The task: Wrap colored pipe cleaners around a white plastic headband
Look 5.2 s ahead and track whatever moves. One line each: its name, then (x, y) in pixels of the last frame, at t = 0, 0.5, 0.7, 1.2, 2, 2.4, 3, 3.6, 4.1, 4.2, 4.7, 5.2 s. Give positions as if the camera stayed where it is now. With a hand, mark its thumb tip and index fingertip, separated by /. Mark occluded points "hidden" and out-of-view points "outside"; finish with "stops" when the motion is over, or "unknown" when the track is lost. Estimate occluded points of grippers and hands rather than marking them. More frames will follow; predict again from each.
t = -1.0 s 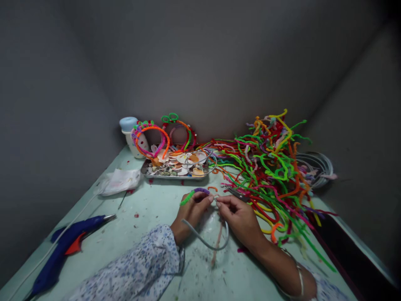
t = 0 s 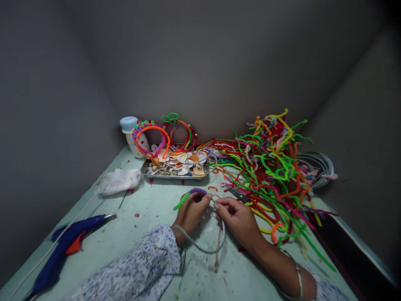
pale pink pipe cleaner: (219, 237) (218, 235) (218, 234) (217, 232) (219, 226) (220, 225) (220, 227) (220, 226) (222, 226) (221, 226) (217, 214) (233, 206)
right hand: (216, 205)/(214, 204) (216, 204)/(214, 204) (216, 203)/(213, 204) (216, 204)/(212, 200) (215, 204)/(214, 193) (216, 204)/(212, 195) (219, 206)/(211, 199) (218, 207)/(210, 197) (219, 206)/(210, 199) (219, 207)/(209, 200) (216, 210)/(214, 191) (216, 209)/(210, 194)

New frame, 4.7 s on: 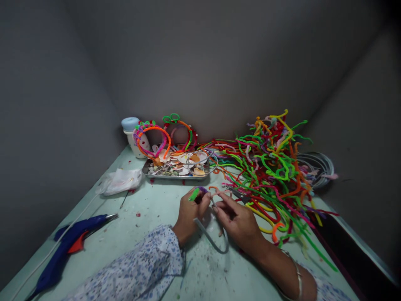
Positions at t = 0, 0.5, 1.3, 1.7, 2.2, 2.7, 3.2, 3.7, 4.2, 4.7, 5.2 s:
pale pink pipe cleaner: (218, 214) (234, 206) (229, 204) (230, 210) (239, 207) (241, 234) (244, 242) (241, 237) (238, 241) stops
left hand: (210, 194)/(209, 202) (210, 194)/(207, 203) (211, 194)/(208, 205) (211, 194)/(207, 205) (213, 196)/(214, 204) (215, 200)/(217, 201) (215, 201)/(216, 208) (217, 200)/(217, 209) (216, 199)/(216, 205) stops
right hand: (218, 209)/(215, 191) (217, 209)/(211, 194) (218, 208)/(210, 201) (218, 210)/(208, 202) (220, 209)/(214, 198) stops

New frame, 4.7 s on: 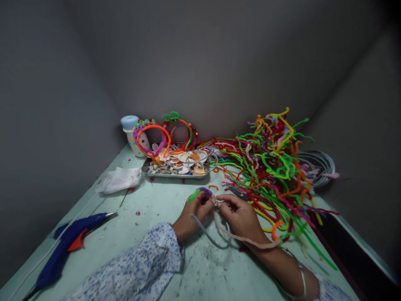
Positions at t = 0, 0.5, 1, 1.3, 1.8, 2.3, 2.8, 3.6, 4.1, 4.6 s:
white headband with green and purple wrapping: (217, 205) (218, 205) (218, 205) (219, 204) (224, 196) (225, 198) (219, 204) stops
pale pink pipe cleaner: (237, 237) (237, 238) (238, 241) (234, 235) (224, 222) (215, 240) (214, 248) (219, 244) (219, 245) (217, 241)
left hand: (215, 198)/(214, 203) (215, 199)/(215, 203) (217, 202)/(217, 204) (218, 206)/(219, 202) (215, 201)/(213, 194) (215, 198)/(215, 197) (217, 199)/(218, 200) (216, 197)/(217, 197) (215, 198)/(215, 197) (217, 196)/(218, 199)
right hand: (219, 203)/(216, 199) (219, 203)/(215, 200) (219, 202)/(216, 200) (220, 201)/(217, 201) (226, 193)/(224, 192) (227, 192)/(225, 191) (219, 199)/(218, 199) (219, 200)/(220, 207) (219, 200)/(221, 209) (219, 201)/(222, 210)

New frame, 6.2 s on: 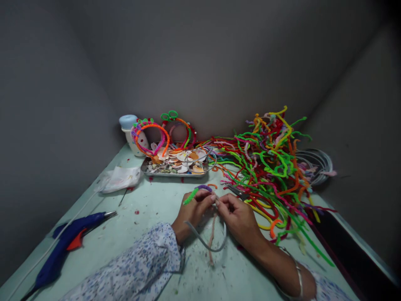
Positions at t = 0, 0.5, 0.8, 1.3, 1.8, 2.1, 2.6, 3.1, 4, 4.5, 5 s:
pale pink pipe cleaner: (212, 232) (213, 232) (212, 230) (213, 229) (216, 220) (217, 218) (215, 216) (217, 215) (219, 215) (217, 213) (226, 197)
right hand: (217, 201)/(216, 207) (217, 202)/(217, 208) (216, 204)/(214, 207) (214, 205)/(209, 200) (214, 203)/(211, 192) (214, 203)/(211, 192) (213, 202)/(211, 192) (216, 203)/(212, 193) (217, 202)/(213, 195) (216, 201)/(215, 196) (217, 202)/(217, 198)

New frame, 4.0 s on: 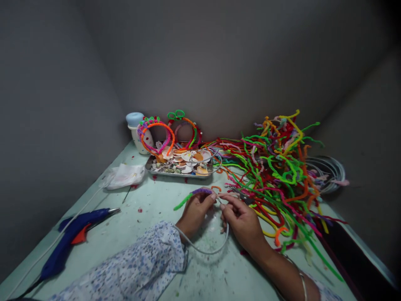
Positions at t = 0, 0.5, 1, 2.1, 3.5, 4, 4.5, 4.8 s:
pale pink pipe cleaner: (223, 220) (222, 217) (232, 202) (250, 236) (244, 230) (239, 236) (238, 240) (238, 240)
right hand: (222, 206)/(218, 198) (220, 205)/(219, 199) (222, 206)/(221, 202) (222, 209)/(217, 207) (220, 202)/(220, 207) stops

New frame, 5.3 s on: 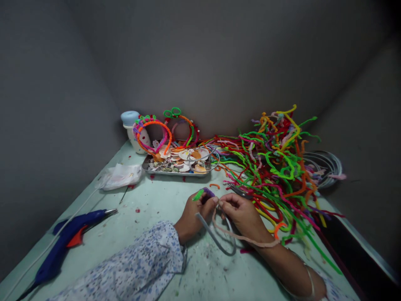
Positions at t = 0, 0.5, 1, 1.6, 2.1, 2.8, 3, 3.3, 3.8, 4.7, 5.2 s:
pale pink pipe cleaner: (237, 237) (233, 235) (237, 237) (236, 237) (239, 238) (238, 231) (241, 231) (239, 229) (235, 226) (231, 224) (229, 227)

